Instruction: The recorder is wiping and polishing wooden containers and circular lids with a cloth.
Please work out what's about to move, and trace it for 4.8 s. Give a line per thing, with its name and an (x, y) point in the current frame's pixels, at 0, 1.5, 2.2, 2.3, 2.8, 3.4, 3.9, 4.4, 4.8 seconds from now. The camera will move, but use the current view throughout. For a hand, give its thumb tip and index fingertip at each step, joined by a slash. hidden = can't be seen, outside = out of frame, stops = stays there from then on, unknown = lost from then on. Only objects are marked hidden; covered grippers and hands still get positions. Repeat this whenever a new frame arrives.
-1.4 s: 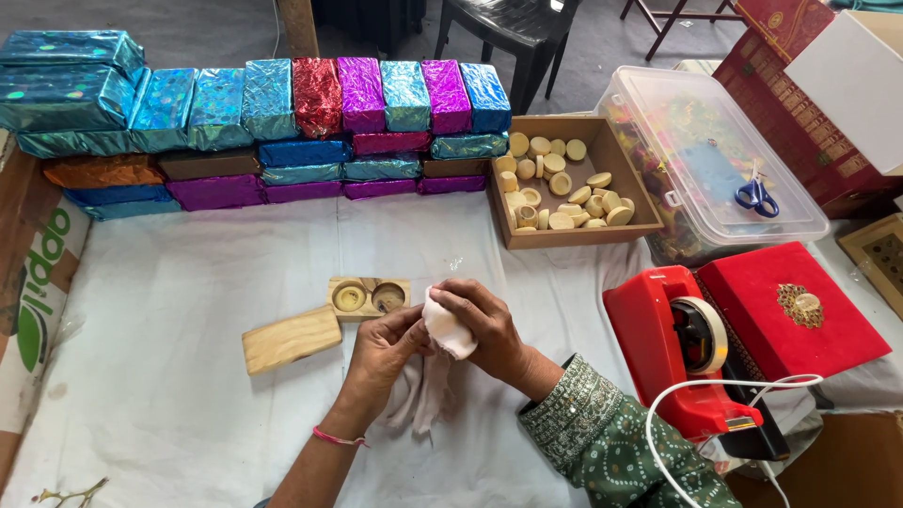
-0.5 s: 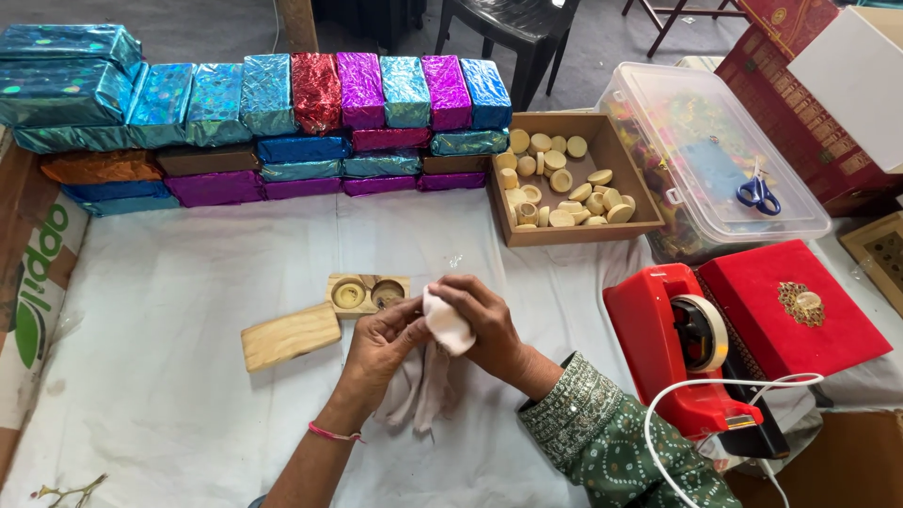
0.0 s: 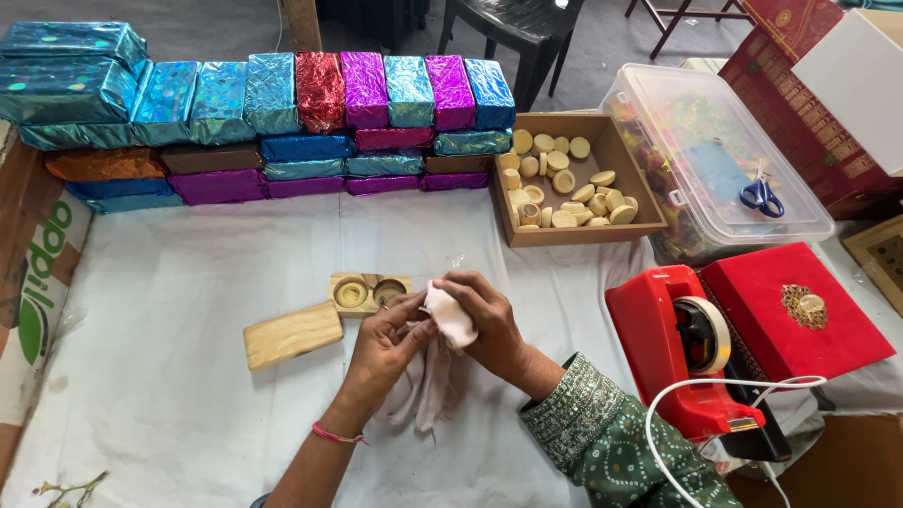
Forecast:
pale pink cloth: (443, 346) (438, 350) (435, 344) (435, 345) (433, 348) (432, 344) (434, 364) (425, 341) (426, 357)
small round wooden lid: hidden hidden (415, 299) (416, 300) (414, 308) (415, 300) (427, 317) (402, 310) (412, 303)
left hand: (431, 321)/(437, 292) (423, 319)/(432, 298) (419, 318)/(417, 283) (420, 319)/(417, 282) (420, 326)/(418, 291) (422, 320)/(420, 284) (421, 331)/(428, 298) (421, 318)/(410, 285) (407, 307)/(418, 283)
right hand: (434, 326)/(434, 281) (430, 329)/(432, 287) (438, 318)/(441, 281) (437, 321)/(444, 280) (436, 332)/(433, 303) (433, 330)/(431, 296) (455, 316)/(438, 305) (436, 310)/(433, 287) (438, 320)/(424, 289)

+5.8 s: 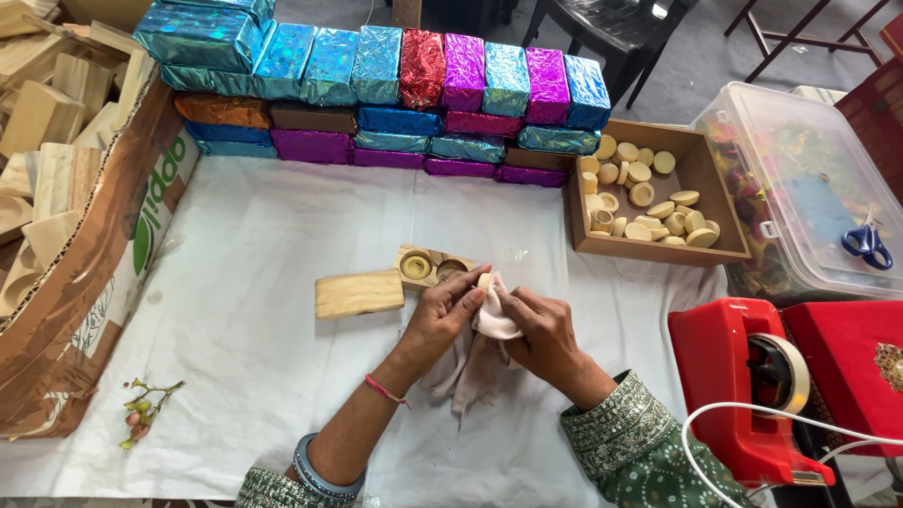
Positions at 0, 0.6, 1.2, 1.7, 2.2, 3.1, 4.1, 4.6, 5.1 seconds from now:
pale pink cloth: (485, 327) (480, 332) (472, 314) (484, 304) (483, 326) (481, 338) stops
left hand: (479, 290)/(491, 267) (474, 285)/(478, 267) (471, 297)/(467, 258) (473, 297)/(472, 280) (477, 292)/(481, 269) (478, 291)/(487, 264) (493, 303)/(496, 282) stops
right hand: (493, 327)/(489, 286) (494, 307)/(497, 280) (490, 321)/(473, 286) (513, 300)/(497, 266) (503, 304)/(500, 279) (498, 311)/(489, 285) (507, 299)/(505, 275) stops

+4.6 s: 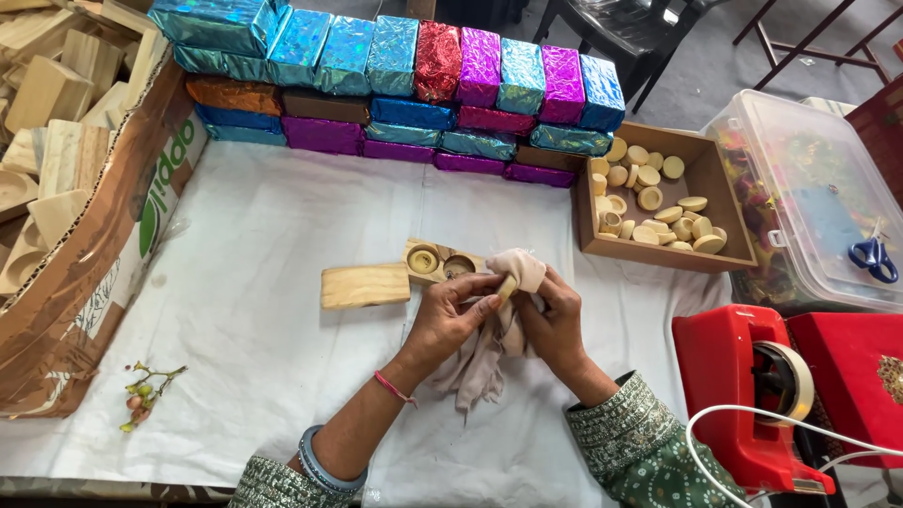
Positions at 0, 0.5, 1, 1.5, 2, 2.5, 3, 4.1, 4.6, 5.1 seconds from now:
pale pink cloth: (491, 333) (491, 336) (489, 336) (490, 334) (489, 334) (482, 346) (480, 351) (486, 331) (473, 335) (532, 299)
small round wooden lid: (506, 286) (503, 286) (500, 287) (500, 286) (499, 286) (483, 278) (494, 282) (458, 269) stops
left hand: (498, 299)/(505, 277) (501, 299)/(502, 276) (494, 295)/(500, 287) (495, 296)/(501, 277) (495, 294)/(500, 276) (472, 272)/(488, 262) (496, 298)/(496, 266) (456, 280)/(452, 257) (372, 225)/(365, 212) (348, 220)/(337, 211)
right hand: (515, 290)/(509, 270) (515, 291)/(514, 269) (512, 297)/(510, 275) (515, 292)/(511, 271) (513, 292)/(510, 269) (521, 285)/(520, 266) (508, 301)/(500, 285) (526, 276)/(526, 278) (477, 310)/(485, 277) (553, 287)/(555, 274)

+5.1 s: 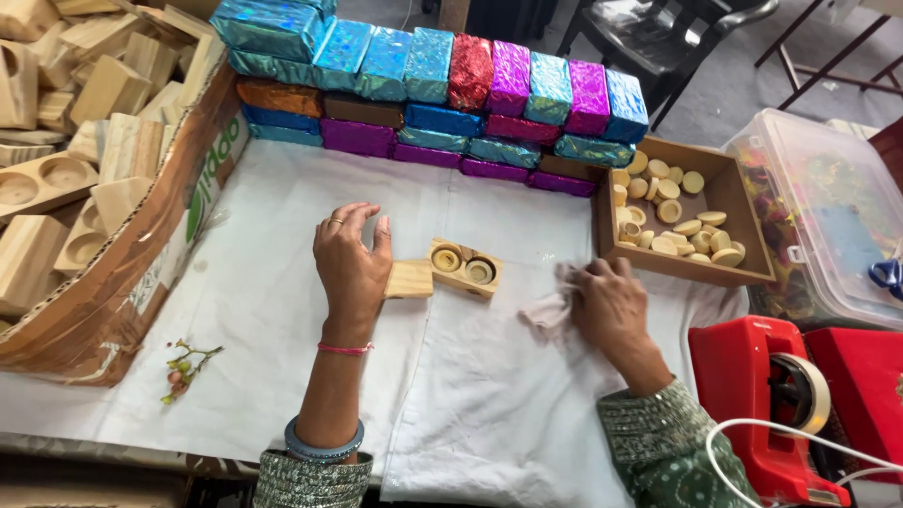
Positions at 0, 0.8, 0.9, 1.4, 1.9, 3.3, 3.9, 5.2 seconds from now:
pale pink cloth: (553, 306) (618, 302) (618, 302) (618, 302) (618, 302) (653, 317) (540, 275) (518, 273)
wooden box with swivel lid: (454, 270) (459, 270) (462, 273) (469, 274) (472, 283) (472, 280) (472, 281) (477, 264)
left hand: (384, 220)/(375, 211) (416, 275)/(395, 316) (405, 264)/(381, 294) (472, 300)/(443, 246) (463, 310)/(458, 250) (459, 308)/(460, 255) (456, 312)/(452, 261) (480, 290)/(461, 243)
right hand: (574, 295)/(576, 283) (478, 301)/(492, 252) (482, 305)/(491, 256) (483, 314)/(494, 237) (482, 312)/(486, 260) (546, 306)/(570, 265) (533, 285)/(541, 269) (519, 257)/(520, 244)

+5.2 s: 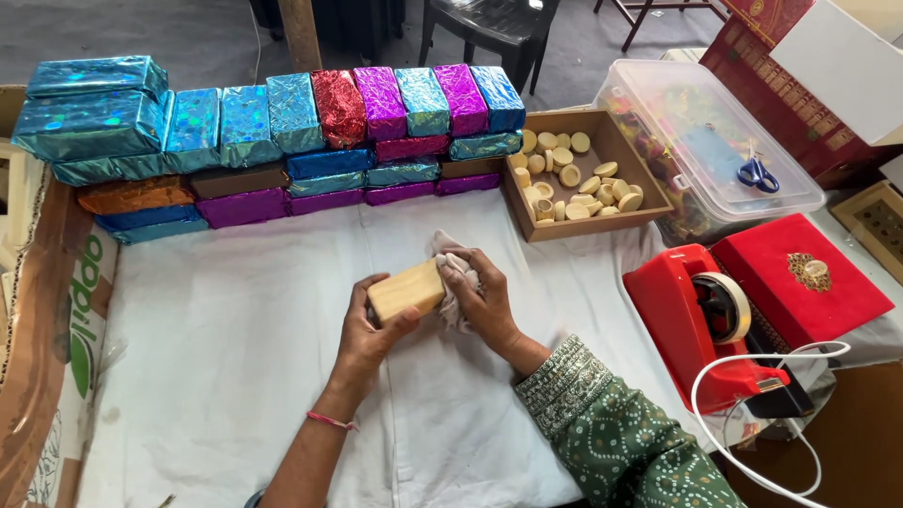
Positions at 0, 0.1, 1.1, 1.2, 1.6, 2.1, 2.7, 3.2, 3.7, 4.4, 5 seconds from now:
pale pink cloth: (451, 282) (454, 281) (467, 260) (427, 279) (420, 297) (435, 296) (405, 332) (452, 296) (440, 303) (458, 293) (411, 276)
wooden box with swivel lid: (406, 294) (409, 298) (410, 301) (432, 329) (423, 340) (394, 290) (371, 280) (406, 306) (387, 295) (400, 300) (389, 303)
left hand: (420, 314)/(385, 272) (401, 301)/(391, 280) (373, 306)/(377, 277) (398, 318)/(395, 281) (398, 320)/(370, 277) (369, 298)/(370, 289) (357, 292)/(356, 276) (382, 306)/(394, 291) (372, 296)/(361, 289) (382, 297)/(375, 277) (381, 296)/(376, 285)
right hand: (447, 267)/(444, 253) (448, 266)/(446, 253) (467, 259)/(464, 243) (451, 273)/(436, 267) (433, 312)/(407, 309) (420, 297)/(428, 261) (403, 356)/(389, 322) (447, 274)/(430, 267) (427, 287)/(429, 268) (447, 291)/(449, 272) (415, 321)/(404, 286)

